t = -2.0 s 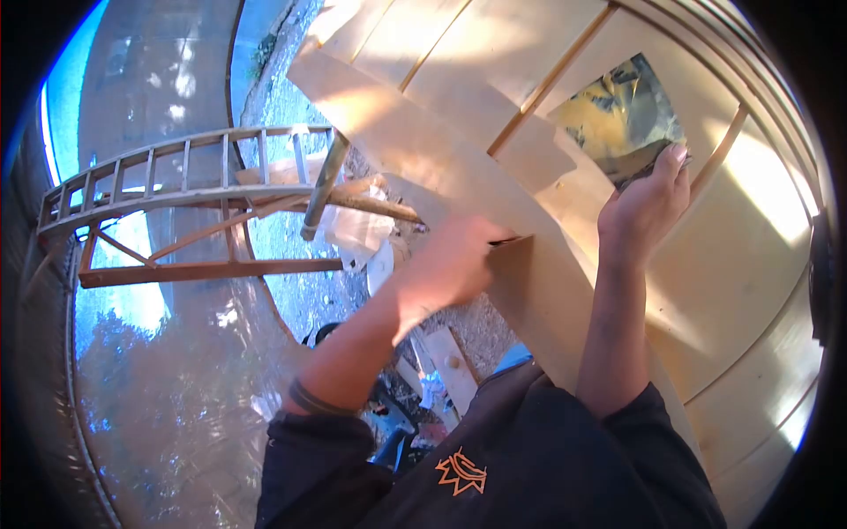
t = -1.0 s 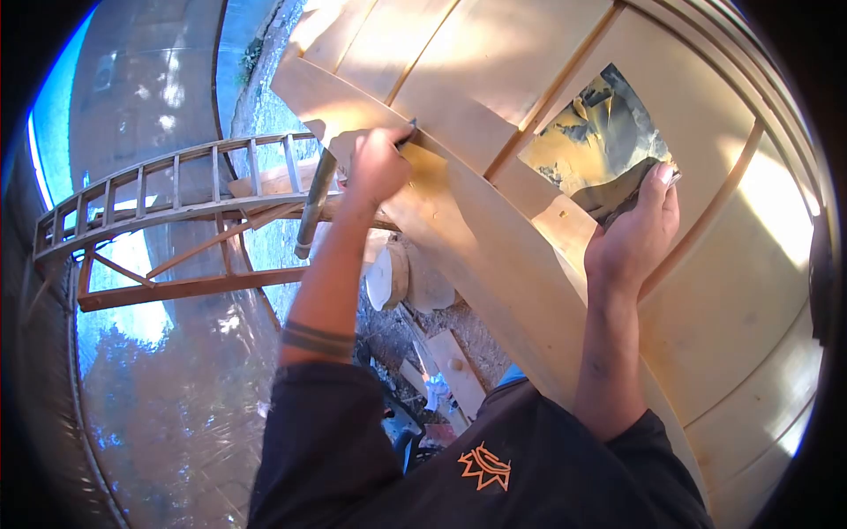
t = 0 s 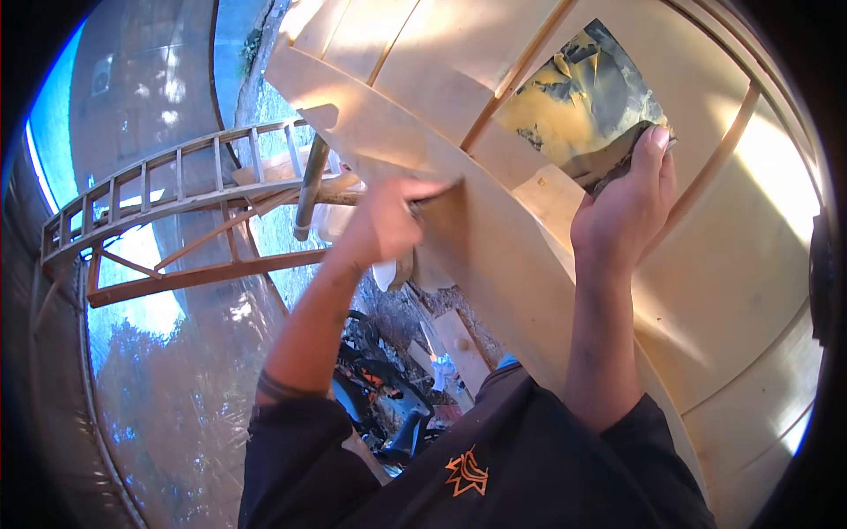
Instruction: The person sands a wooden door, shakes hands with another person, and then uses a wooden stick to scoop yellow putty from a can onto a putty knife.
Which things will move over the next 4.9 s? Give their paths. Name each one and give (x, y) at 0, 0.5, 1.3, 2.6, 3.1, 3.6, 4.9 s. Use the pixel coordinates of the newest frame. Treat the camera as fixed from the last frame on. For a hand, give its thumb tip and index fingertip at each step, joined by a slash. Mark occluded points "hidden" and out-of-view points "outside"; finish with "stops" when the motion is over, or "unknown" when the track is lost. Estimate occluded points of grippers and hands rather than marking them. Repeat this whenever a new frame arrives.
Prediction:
dark blue putty scraper: (431, 198) (392, 135) (357, 478) (313, 359) (389, 352) (334, 183) (333, 190)
metal scraper smeared with yellow putty: (585, 108) (553, 111) (361, 375) (414, 350) (449, 307) (584, 282) (585, 280)
left hand: (418, 215)/(444, 186) (387, 145)/(402, 135) (379, 476)/(361, 507) (308, 366)/(313, 361) (375, 355)/(405, 349) (345, 198)/(326, 173) (321, 201)/(343, 177)
right hand: (667, 127)/(625, 122) (629, 119)/(589, 111) (384, 372)/(347, 336) (426, 347)/(428, 321) (468, 299)/(475, 285) (619, 305)/(615, 283) (618, 304)/(614, 280)

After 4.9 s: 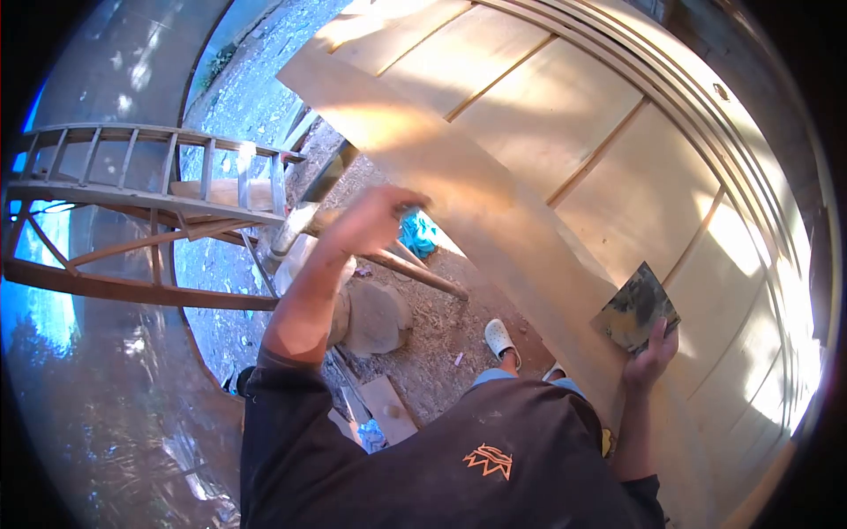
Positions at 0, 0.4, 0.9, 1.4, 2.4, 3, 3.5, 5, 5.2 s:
dark blue putty scraper: (408, 210) (373, 154) (358, 127) (449, 210) (450, 263) (419, 198) (512, 297) (598, 380) (573, 376)
metal scraper smeared with yellow putty: (637, 309) (633, 312) (633, 313) (639, 308) (653, 302) (652, 337) (674, 354) (679, 355) (681, 355)
left hand: (388, 219)/(424, 199) (366, 166)/(378, 139) (358, 132)/(376, 121) (433, 228)/(450, 204) (459, 284)/(474, 256) (407, 211)/(426, 189) (491, 312)/(523, 286) (585, 398)/(604, 368) (564, 398)/(589, 353)
right hand: (666, 319)/(655, 307) (665, 318)/(652, 307) (663, 322)/(652, 310) (665, 316)/(653, 313) (679, 314)/(671, 301) (677, 352)/(675, 333) (695, 366)/(687, 351) (698, 360)/(687, 350) (700, 359)/(689, 351)

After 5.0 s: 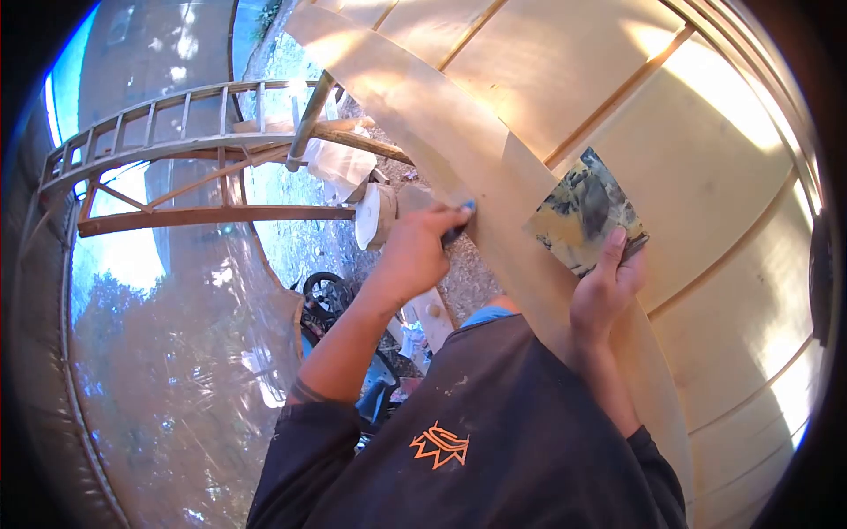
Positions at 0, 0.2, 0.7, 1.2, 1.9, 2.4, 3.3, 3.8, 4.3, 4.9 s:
dark blue putty scraper: (457, 225) (409, 209) (433, 228) (458, 247) (367, 98) (473, 258) (497, 244) (354, 89) (449, 180) (377, 75)
metal scraper smeared with yellow putty: (586, 214) (590, 216) (594, 216) (599, 214) (597, 215) (597, 217) (602, 218) stops
left hand: (436, 241)/(467, 213) (401, 231)/(431, 188) (425, 268)/(431, 235) (439, 263)/(466, 232) (359, 117)/(377, 95) (454, 271)/(486, 238) (476, 262)/(502, 224) (343, 98)/(366, 76) (437, 196)/(470, 171) (370, 88)/(384, 70)
right hand: (623, 229)/(609, 215) (627, 230)/(613, 217) (633, 228)/(617, 221) (639, 232)/(622, 220) (636, 235)/(620, 221) (638, 230)/(621, 216) (644, 239)/(629, 225) (639, 232)/(623, 216) (643, 235)/(628, 222) (640, 239)/(631, 221)

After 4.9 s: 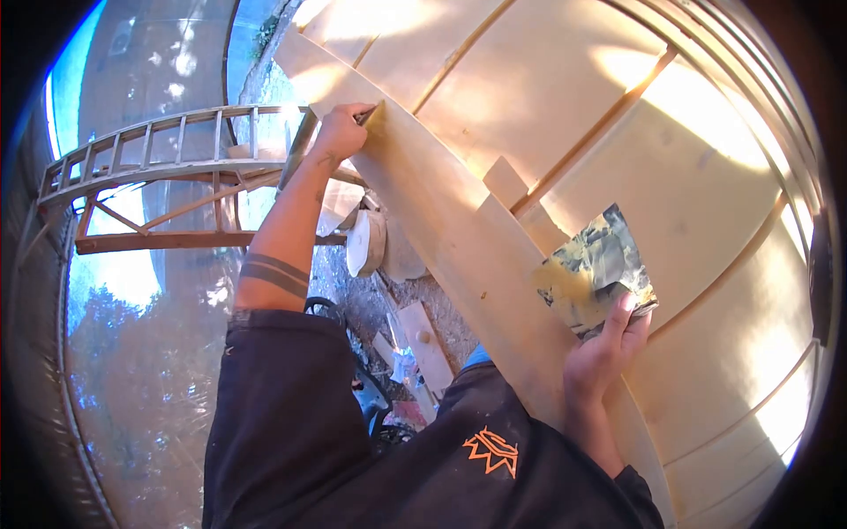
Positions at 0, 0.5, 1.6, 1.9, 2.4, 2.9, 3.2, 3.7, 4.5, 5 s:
dark blue putty scraper: (367, 115) (497, 239) (482, 269) (444, 262) (457, 374) (375, 329) (427, 251) (364, 328) (313, 132) (336, 105)
metal scraper smeared with yellow putty: (596, 274) (587, 275) (602, 265) (584, 257) (559, 286) (530, 315) (617, 355) (562, 330) (585, 286) (587, 271)
left hand: (360, 130)/(373, 110) (481, 263)/(502, 222) (458, 282)/(500, 259) (432, 285)/(438, 225) (454, 378)/(462, 405) (382, 327)/(368, 345) (416, 260)/(453, 254) (340, 315)/(380, 332) (304, 150)/(321, 119) (343, 113)/(353, 98)
right hand: (629, 298)/(621, 278) (640, 299)/(625, 284) (646, 303)/(636, 286) (638, 299)/(625, 280) (579, 344)/(572, 301) (526, 374)/(533, 331) (608, 436)/(625, 393) (561, 381)/(564, 355) (581, 315)/(586, 303) (612, 291)/(614, 275)

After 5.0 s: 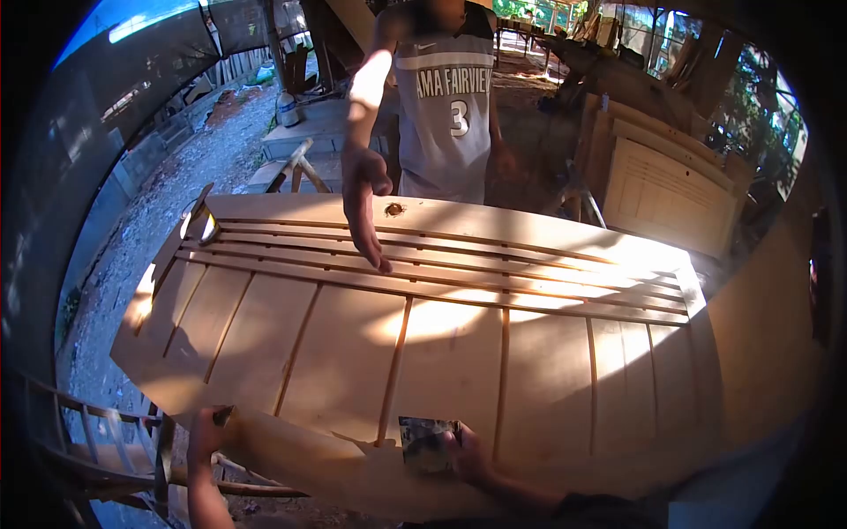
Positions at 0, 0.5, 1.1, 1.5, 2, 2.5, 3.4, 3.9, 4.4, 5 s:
dark blue putty scraper: (221, 415) (213, 430) (206, 456) (201, 463) (213, 434) (243, 413) (283, 426) (252, 422) (293, 451) (298, 435)
metal scraper smeared with yellow putty: (429, 444) (405, 469) (415, 472) (415, 472) (415, 472) (417, 470) (424, 428) (427, 425) (426, 424) (424, 419)
left hand: (229, 422)/(231, 409) (217, 433)/(224, 418) (209, 464)/(214, 441) (199, 476)/(206, 446) (210, 444)/(217, 422) (236, 423)/(243, 406) (280, 438)/(286, 418) (252, 433)/(257, 414) (284, 462)/(291, 440) (298, 447)/(303, 427)
right hand: (444, 433)/(440, 429) (410, 447)/(424, 418) (263, 213)/(281, 215) (389, 198)/(413, 190) (424, 430)/(432, 406) (419, 468)/(429, 440) (436, 411)/(438, 407) (441, 409)/(437, 402) stops

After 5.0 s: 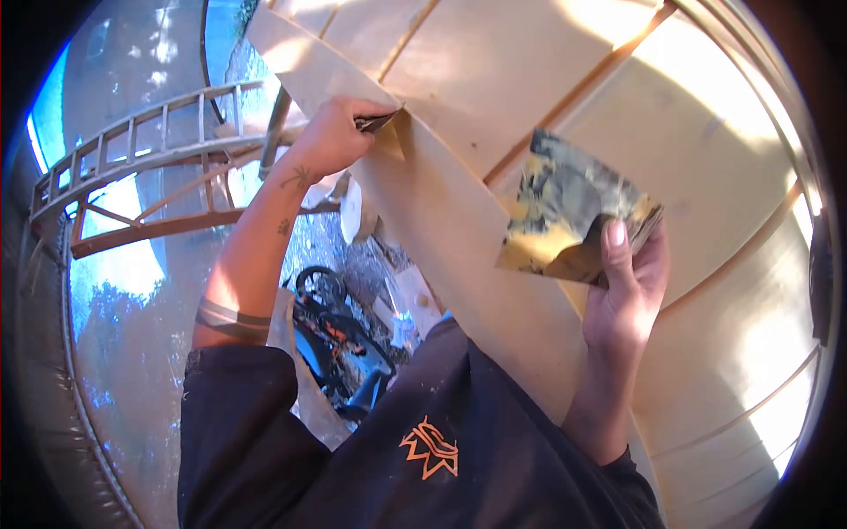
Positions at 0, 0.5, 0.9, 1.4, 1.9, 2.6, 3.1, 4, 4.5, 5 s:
dark blue putty scraper: (376, 122) (413, 194) (459, 193) (385, 144) (397, 162) (469, 223) (307, 405) (283, 253) (315, 291) (340, 279)
metal scraper smeared with yellow putty: (576, 210) (609, 209) (587, 207) (639, 207) (632, 207) (630, 213) (572, 237) (315, 255) (324, 243) (350, 221)
left hand: (365, 140)/(392, 111) (386, 202)/(415, 170) (479, 226)/(502, 185) (381, 160)/(412, 133) (390, 184)/(416, 147) (443, 244)/(475, 210) (343, 401)/(338, 422) (300, 268)/(285, 253) (304, 290)/(311, 267) (320, 268)/(334, 246)
right hand: (620, 225)/(620, 195) (655, 231)/(655, 200) (633, 229)/(636, 207) (689, 239)/(690, 207) (679, 239)/(681, 207) (675, 245)/(683, 220) (628, 264)/(608, 226) (300, 264)/(314, 230) (318, 274)/(330, 246) (183, 476)/(151, 504)

